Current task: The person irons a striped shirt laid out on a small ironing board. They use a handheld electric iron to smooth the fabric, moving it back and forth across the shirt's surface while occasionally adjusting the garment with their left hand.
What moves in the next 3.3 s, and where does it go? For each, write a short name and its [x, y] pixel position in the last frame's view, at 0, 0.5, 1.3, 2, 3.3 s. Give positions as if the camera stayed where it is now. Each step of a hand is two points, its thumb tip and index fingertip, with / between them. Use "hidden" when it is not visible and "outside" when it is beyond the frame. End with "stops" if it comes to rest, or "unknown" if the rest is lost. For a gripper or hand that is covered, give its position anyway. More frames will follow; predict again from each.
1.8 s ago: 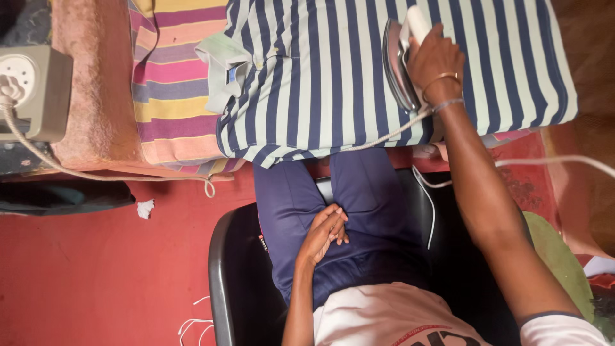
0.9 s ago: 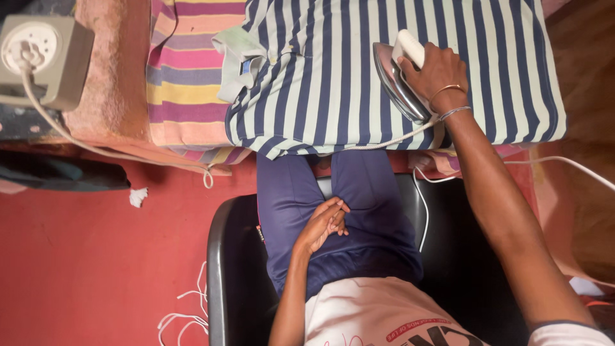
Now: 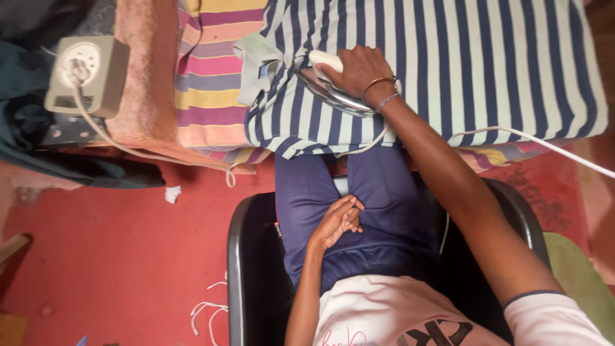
chrome electric iron with white handle: [339, 85] [383, 102] [379, 93] [321, 105] [418, 87]
right hand: [320, 66]/[347, 68] [370, 79]/[398, 89] [363, 71]/[387, 73] [298, 93]/[326, 94] [415, 59]/[438, 70]

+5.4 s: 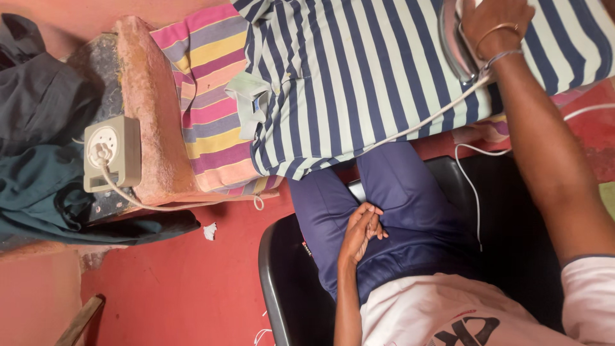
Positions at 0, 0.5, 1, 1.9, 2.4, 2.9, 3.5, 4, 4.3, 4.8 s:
chrome electric iron with white handle: [468, 37] [476, 25] [484, 14] [345, 104] [351, 117] [324, 116] [324, 112] [339, 122] [335, 114] [332, 107]
left hand: [373, 206]/[381, 213] [368, 206]/[379, 213] [370, 210]/[380, 217] [366, 213]/[376, 220] [367, 210]/[376, 217] [360, 208]/[368, 216] [365, 212]/[372, 220] [358, 210]/[366, 218] stops

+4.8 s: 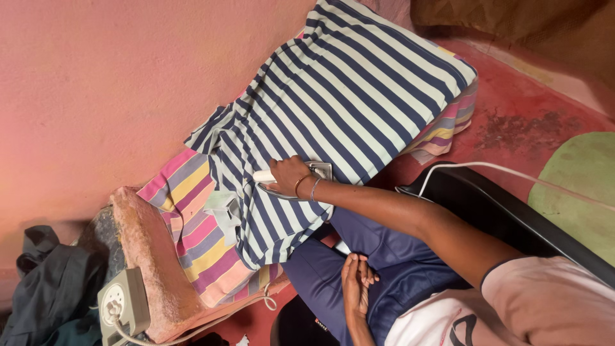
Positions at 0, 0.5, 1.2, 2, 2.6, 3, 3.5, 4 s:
chrome electric iron with white handle: [292, 179] [309, 185] [299, 177] [298, 169] [313, 168] [313, 123] [319, 135] [318, 144]
right hand: [267, 188]/[280, 170] [278, 189]/[298, 179] [268, 179]/[288, 170] [268, 169]/[288, 165] [286, 167]/[307, 161] [289, 114]/[310, 115] [295, 129]/[314, 125] [291, 138]/[314, 138]

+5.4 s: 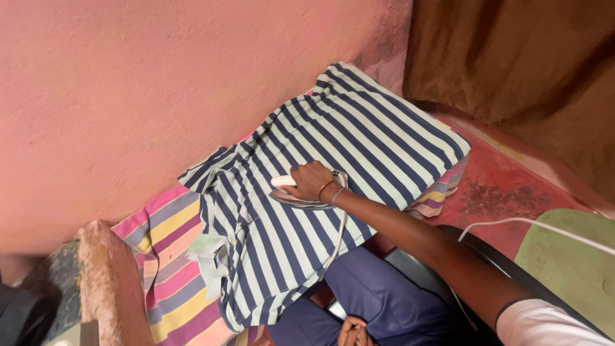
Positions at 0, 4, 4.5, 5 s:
chrome electric iron with white handle: [307, 189] [285, 210] [293, 225] [289, 207]
right hand: [282, 188]/[301, 180] [256, 208]/[278, 201] [264, 225]/[286, 215] [261, 207]/[280, 203]

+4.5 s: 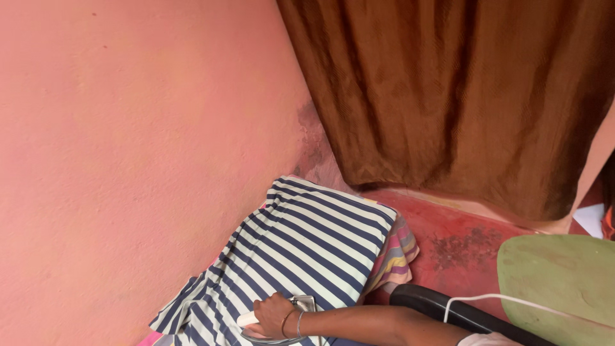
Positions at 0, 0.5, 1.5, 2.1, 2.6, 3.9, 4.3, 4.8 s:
chrome electric iron with white handle: [277, 323] [271, 304] [285, 304] [285, 301] [283, 283] outside [294, 332] [305, 325]
right hand: [246, 331]/[268, 314] [242, 311]/[261, 301] [257, 312]/[275, 302] [256, 307]/[273, 297] [254, 293]/[269, 280] outside outside/[288, 320] [289, 337]/[297, 308]

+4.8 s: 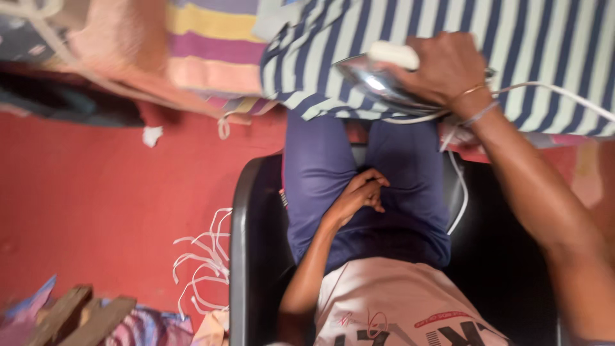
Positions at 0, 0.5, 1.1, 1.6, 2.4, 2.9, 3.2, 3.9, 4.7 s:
chrome electric iron with white handle: [404, 79] [334, 78] [392, 73] [396, 65] [343, 73] [347, 72] [346, 72] [348, 68] [374, 85]
left hand: [381, 181]/[387, 183] [380, 179]/[386, 184] [377, 177]/[383, 183] [383, 180]/[388, 184] [367, 174]/[372, 180] [363, 177]/[369, 184] [364, 178]/[370, 185] [363, 176]/[369, 182] [358, 172]/[365, 172]
right hand: [382, 67]/[412, 53] [301, 74]/[334, 57] [365, 56]/[394, 48] [366, 55]/[393, 47] [310, 63]/[341, 61] [312, 57]/[342, 60] [313, 58]/[343, 58] [312, 55]/[344, 54] [348, 67]/[381, 56]

